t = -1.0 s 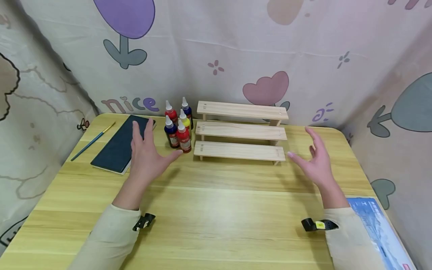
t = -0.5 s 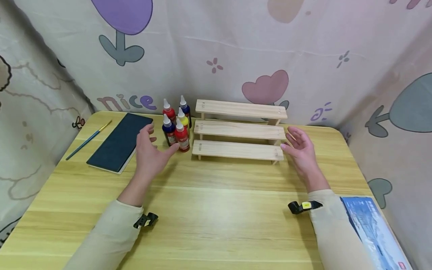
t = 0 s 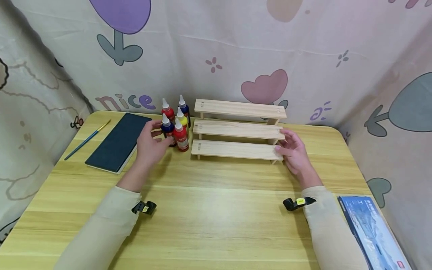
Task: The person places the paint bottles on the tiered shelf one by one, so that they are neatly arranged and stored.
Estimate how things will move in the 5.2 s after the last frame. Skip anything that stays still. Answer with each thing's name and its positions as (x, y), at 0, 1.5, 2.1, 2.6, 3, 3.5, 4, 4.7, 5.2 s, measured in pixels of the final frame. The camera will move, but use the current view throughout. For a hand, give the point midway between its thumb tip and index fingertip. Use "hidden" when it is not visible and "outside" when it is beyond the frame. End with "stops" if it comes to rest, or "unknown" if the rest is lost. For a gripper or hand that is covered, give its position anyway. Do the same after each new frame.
blue paint bottle: (168, 131) (166, 132) (165, 133) (163, 135) (159, 137) (154, 140) (155, 136) (164, 120) (176, 101)
left hand: (161, 129) (161, 128) (159, 126) (156, 127) (151, 130) (144, 131) (146, 127) (156, 110) (170, 89)

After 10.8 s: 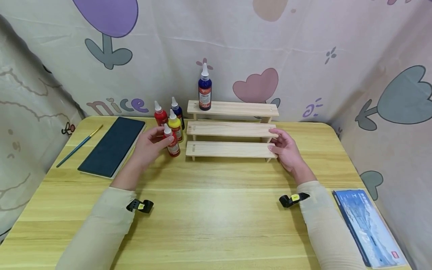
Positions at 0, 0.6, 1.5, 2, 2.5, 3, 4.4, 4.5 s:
red paint bottle: (172, 143) (170, 142) (177, 137) (190, 129) (206, 122) (232, 116) (264, 93) (265, 94)
left hand: (164, 132) (162, 131) (169, 126) (183, 118) (202, 110) (231, 103) (269, 80) (270, 79)

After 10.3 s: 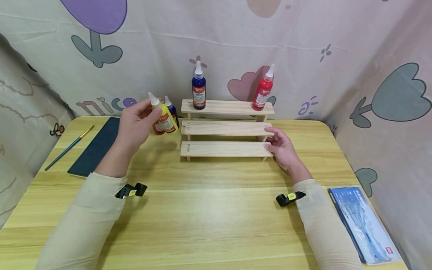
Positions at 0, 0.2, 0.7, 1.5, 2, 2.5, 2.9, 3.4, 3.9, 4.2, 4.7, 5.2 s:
yellow paint bottle: (165, 116) (169, 113) (186, 111) (199, 114) stops
red paint bottle: (158, 128) (158, 128) (158, 128) (158, 128) (158, 128) (158, 128) (158, 128) (158, 128) (157, 120) (158, 120) (156, 120) (153, 121)
left hand: (155, 103) (161, 99) (179, 97) (197, 100) (196, 100) (184, 102) (158, 114) (139, 112) (147, 107) stops

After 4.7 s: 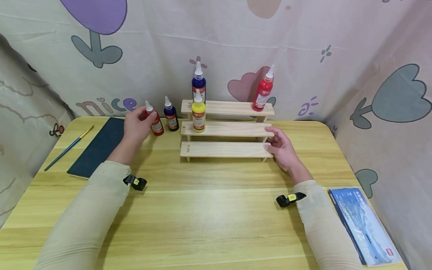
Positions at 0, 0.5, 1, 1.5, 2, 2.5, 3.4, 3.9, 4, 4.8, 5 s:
red paint bottle: (155, 121) (155, 121) (153, 123) (154, 126) (158, 131) (175, 134) (239, 116) (260, 110) (262, 112) (262, 117) (262, 117)
left hand: (148, 110) (148, 109) (145, 111) (144, 114) (147, 118) (166, 122) (236, 104) (265, 97) (267, 98) (268, 104) (268, 103)

